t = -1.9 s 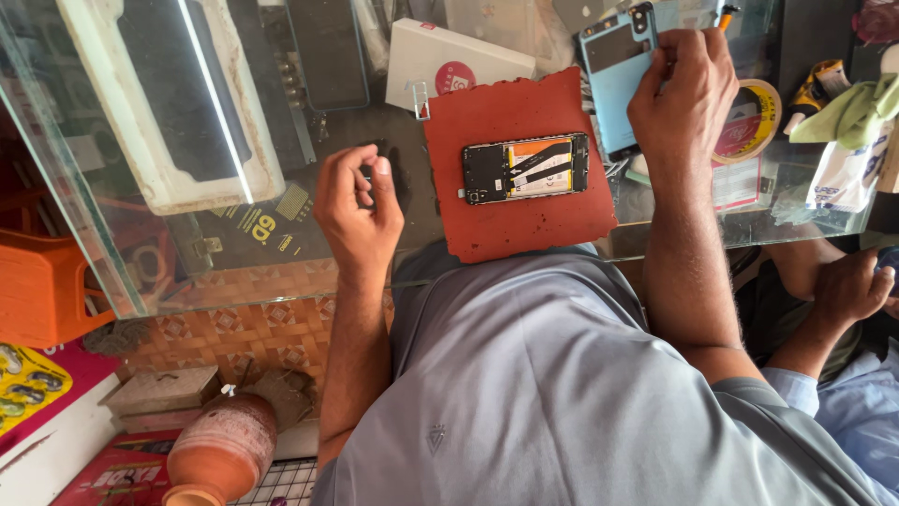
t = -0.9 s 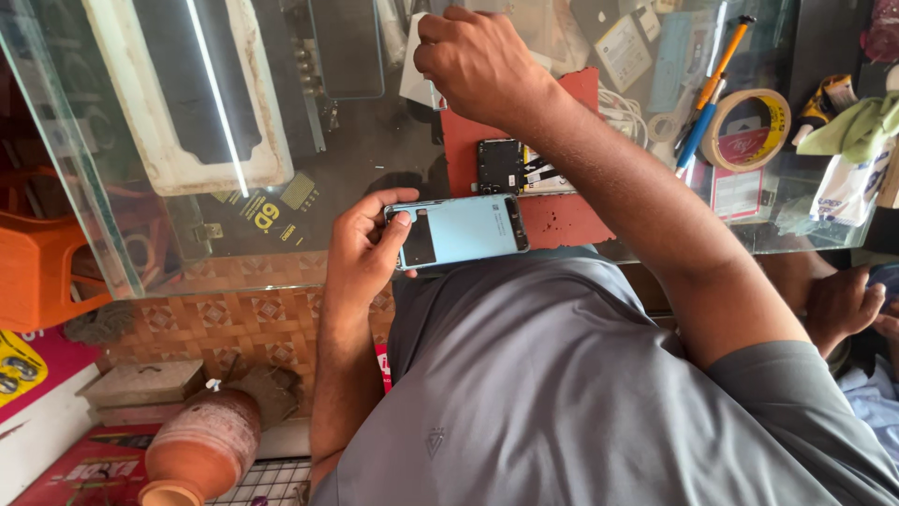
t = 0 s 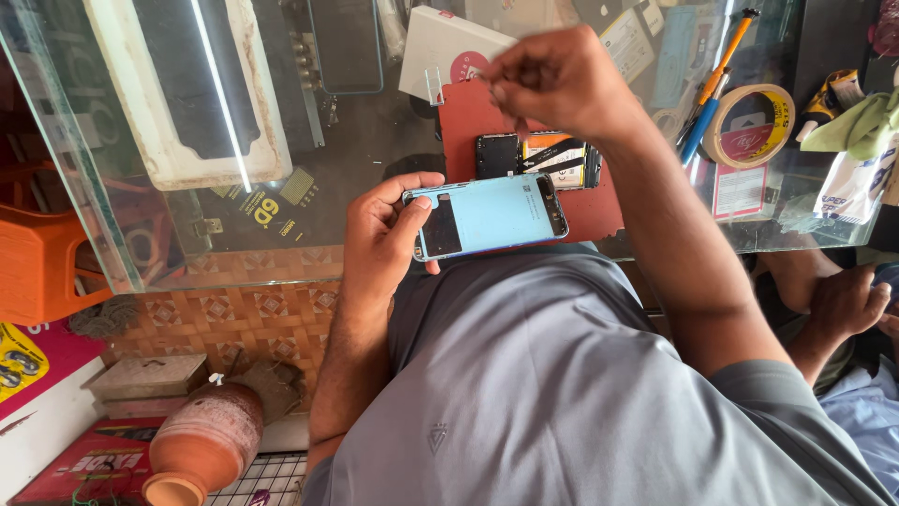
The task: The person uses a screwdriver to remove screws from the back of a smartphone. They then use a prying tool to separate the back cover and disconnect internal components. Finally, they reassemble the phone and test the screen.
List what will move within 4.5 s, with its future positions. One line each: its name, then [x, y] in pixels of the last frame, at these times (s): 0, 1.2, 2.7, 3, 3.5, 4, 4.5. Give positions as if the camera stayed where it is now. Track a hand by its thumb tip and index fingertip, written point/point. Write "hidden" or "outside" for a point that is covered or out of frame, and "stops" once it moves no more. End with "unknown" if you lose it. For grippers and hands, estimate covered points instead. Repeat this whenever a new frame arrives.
light blue phone back cover: [485, 216] [517, 218] [521, 229] [522, 227] stops
left hand: [429, 199]/[441, 184] [481, 193]/[489, 176] [522, 282]/[488, 156] [527, 259]/[488, 153] [529, 259]/[488, 152] [528, 256]/[490, 152] [537, 261]/[497, 153]
right hand: [500, 95]/[494, 80] [538, 185]/[546, 172] [518, 195]/[522, 189] [519, 195]/[521, 184] [521, 194]/[522, 181] stops

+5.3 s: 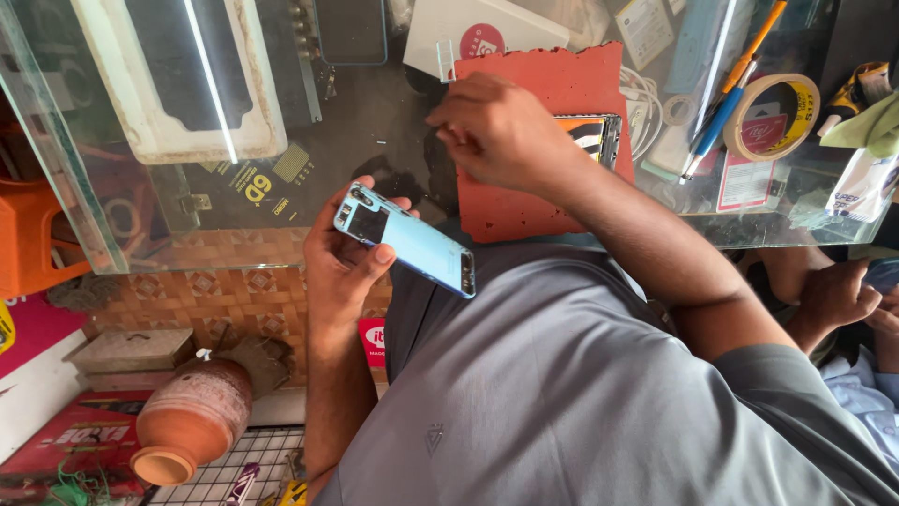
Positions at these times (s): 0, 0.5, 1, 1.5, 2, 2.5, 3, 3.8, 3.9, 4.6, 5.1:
light blue phone back cover: [406, 240] [399, 234] [469, 222] [515, 214] [514, 207] [521, 204] [528, 208] [530, 214] [527, 213] [479, 222] [507, 226]
tiny light blue phone side button: [382, 141] [444, 144] [533, 149] [542, 160] hidden hidden hidden hidden hidden hidden hidden
left hand: [391, 247]/[369, 181] [384, 242]/[359, 175] [460, 237]/[428, 148] [512, 242]/[469, 142] [521, 242]/[474, 144] [532, 246]/[490, 142] [528, 241]/[488, 141] [539, 254]/[506, 146] [536, 253]/[500, 147] [473, 241]/[445, 148] [508, 252]/[475, 149]
right hand: [450, 137]/[442, 122] [383, 140]/[390, 129] [545, 155]/[537, 160] [551, 169]/[553, 167] [524, 180]/[539, 173] [529, 177]/[543, 167] [540, 170]/[537, 172] [533, 184]/[544, 174] [531, 187]/[540, 179] [499, 182]/[500, 172] [502, 191]/[507, 186]

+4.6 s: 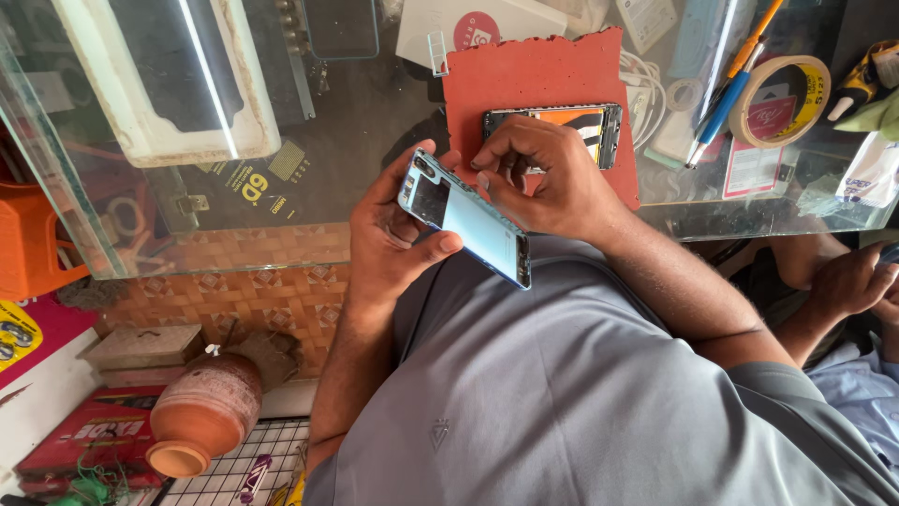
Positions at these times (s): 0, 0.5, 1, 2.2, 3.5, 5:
light blue phone back cover: [465, 219] [494, 223] [498, 222] [416, 224] [531, 225] [538, 222]
left hand: [458, 239]/[428, 144] [495, 249]/[459, 145] [502, 252]/[466, 145] [400, 224]/[389, 147] [537, 234]/[504, 132] [541, 241]/[514, 132]
right hand: [485, 177]/[485, 167] [489, 186]/[494, 181] [492, 185]/[495, 176] [439, 122]/[439, 106] [525, 163]/[532, 161] [530, 174]/[530, 164]

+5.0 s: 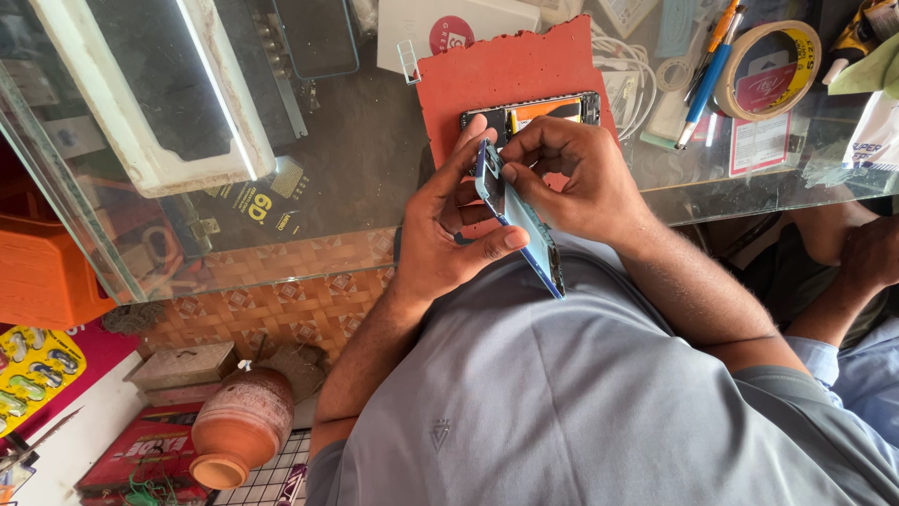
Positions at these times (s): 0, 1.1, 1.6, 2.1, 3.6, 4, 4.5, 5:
light blue phone back cover: [518, 219] [537, 222] [534, 217] [534, 216] [535, 220] [531, 213] [536, 217] [532, 208]
left hand: [521, 239]/[487, 131] [544, 259]/[505, 136] [540, 253]/[497, 133] [534, 249]/[494, 133] [542, 253]/[496, 134] [530, 244]/[484, 134] [536, 249]/[490, 134] [525, 242]/[480, 134]
right hand: [509, 171]/[509, 162] [523, 167]/[526, 164] [520, 167]/[520, 157] [538, 161]/[524, 149] [520, 164]/[522, 159] [528, 172]/[525, 158] [521, 172]/[527, 165] [550, 162]/[530, 147]

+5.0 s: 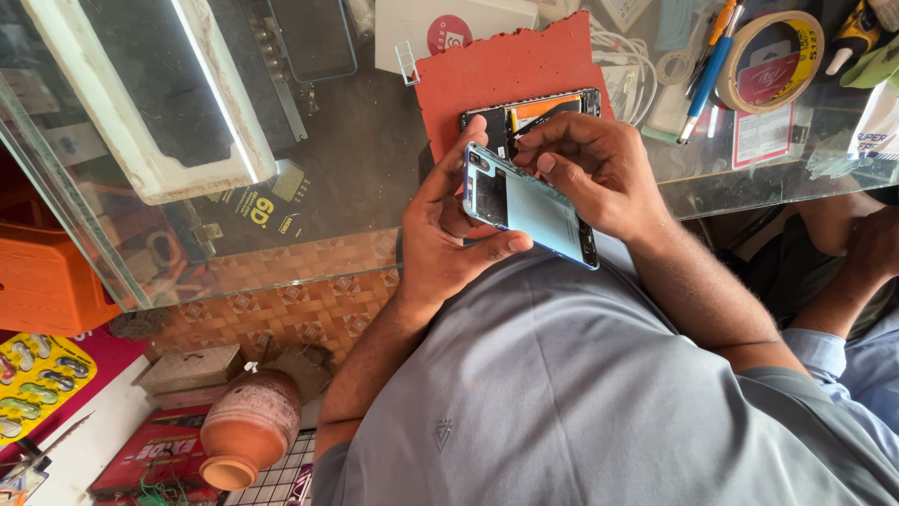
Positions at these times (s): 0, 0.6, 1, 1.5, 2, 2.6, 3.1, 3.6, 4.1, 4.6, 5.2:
light blue phone back cover: [530, 207] [473, 222] [454, 222] [466, 216] [487, 209] [483, 175] [469, 227] [473, 229] [494, 203] [503, 235] [510, 217]
black smartphone body with screen: [531, 117] [531, 117] [512, 135] [523, 139] [509, 180] [488, 192] [491, 189] [491, 195] [503, 219] [513, 235] [519, 222]
left hand: [523, 241]/[475, 133] [424, 215]/[426, 180] [412, 226]/[404, 187] [423, 216]/[414, 180] [417, 189]/[441, 171] [408, 186]/[441, 168] [408, 184]/[437, 164] [434, 192]/[440, 166] [469, 230]/[467, 193] [494, 230]/[493, 220] [470, 226]/[464, 218]
right hand: [547, 159]/[527, 144] [499, 265]/[485, 168] [531, 172]/[530, 91] [543, 164]/[549, 112] [547, 201]/[535, 180] [516, 228]/[496, 196] [510, 228]/[491, 193] [519, 226]/[487, 200] [516, 219]/[519, 186] [522, 242]/[533, 225] [551, 214]/[557, 198]

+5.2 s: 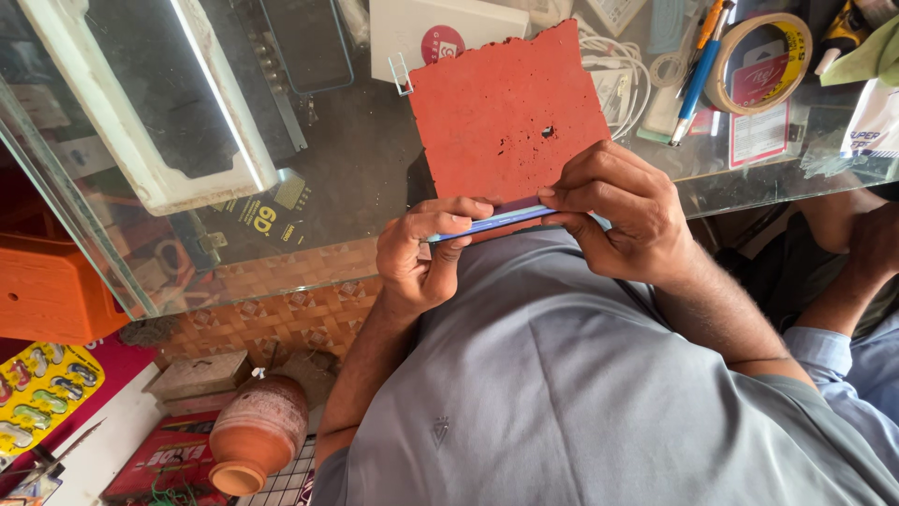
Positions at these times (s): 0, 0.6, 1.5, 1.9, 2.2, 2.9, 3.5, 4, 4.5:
light blue phone back cover: [503, 219] [523, 205] [513, 210] [505, 216] [513, 217] [502, 183] [525, 166] [544, 164] [527, 184]
black smartphone body with screen: [503, 225] [523, 201] [513, 213] [505, 219] [513, 220] [502, 186] [525, 171] [544, 167] [527, 187]
left hand: [463, 228]/[457, 221] [512, 231]/[502, 187] [515, 208]/[509, 195] [497, 211]/[495, 200] [504, 209]/[503, 208] [490, 194]/[486, 174] [494, 181]/[494, 159] [520, 179]/[523, 158] [525, 185]/[519, 167]
right hand: [544, 216]/[548, 200] [539, 211]/[542, 183] [529, 208]/[538, 199] [520, 218]/[520, 200] [526, 218]/[528, 210] [529, 188]/[523, 168] [550, 177]/[554, 149] [575, 173]/[580, 145] [555, 192]/[573, 161]

